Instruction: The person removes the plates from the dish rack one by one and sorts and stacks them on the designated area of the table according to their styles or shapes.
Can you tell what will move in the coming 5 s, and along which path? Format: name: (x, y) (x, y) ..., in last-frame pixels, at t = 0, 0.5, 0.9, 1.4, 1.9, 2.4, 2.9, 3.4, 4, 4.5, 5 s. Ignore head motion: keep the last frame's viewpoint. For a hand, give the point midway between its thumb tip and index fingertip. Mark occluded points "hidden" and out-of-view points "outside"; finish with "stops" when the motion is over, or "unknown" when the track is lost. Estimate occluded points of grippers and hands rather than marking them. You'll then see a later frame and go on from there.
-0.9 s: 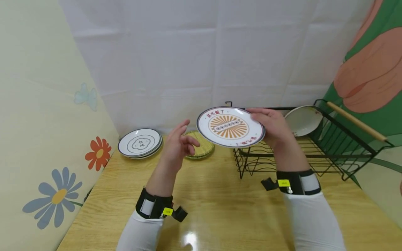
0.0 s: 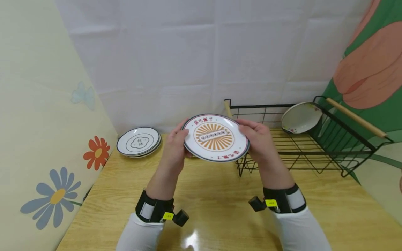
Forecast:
white plate with orange sunburst pattern: (215, 137) (211, 136) (205, 130) (192, 113) (189, 121) (194, 137) (195, 143) stops
left hand: (196, 123) (191, 122) (185, 119) (174, 105) (177, 116) (185, 133) (186, 139) (186, 139) (183, 138) (179, 141) (186, 140)
right hand: (244, 122) (243, 121) (237, 113) (224, 102) (217, 114) (220, 130) (220, 135) (220, 136) (223, 135) (211, 132) (202, 136)

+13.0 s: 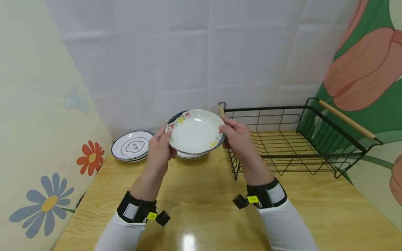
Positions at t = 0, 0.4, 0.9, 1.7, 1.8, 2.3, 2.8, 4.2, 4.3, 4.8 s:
white plate with floral and navy rim: (195, 132) (185, 120) (187, 128) (190, 141) stops
left hand: (179, 126) (169, 116) (176, 125) (181, 139) (181, 139) (181, 141) (182, 141) (182, 141) (182, 141) (179, 138)
right hand: (227, 120) (218, 110) (215, 122) (217, 137) (216, 137) (215, 138) (216, 139) (216, 139) (216, 139) (218, 137)

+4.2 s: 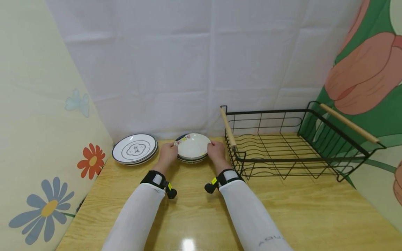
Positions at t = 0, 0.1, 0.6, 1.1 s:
left hand: (184, 144) (184, 144) (180, 140) (181, 128)
right hand: (217, 142) (217, 142) (220, 140) (196, 137)

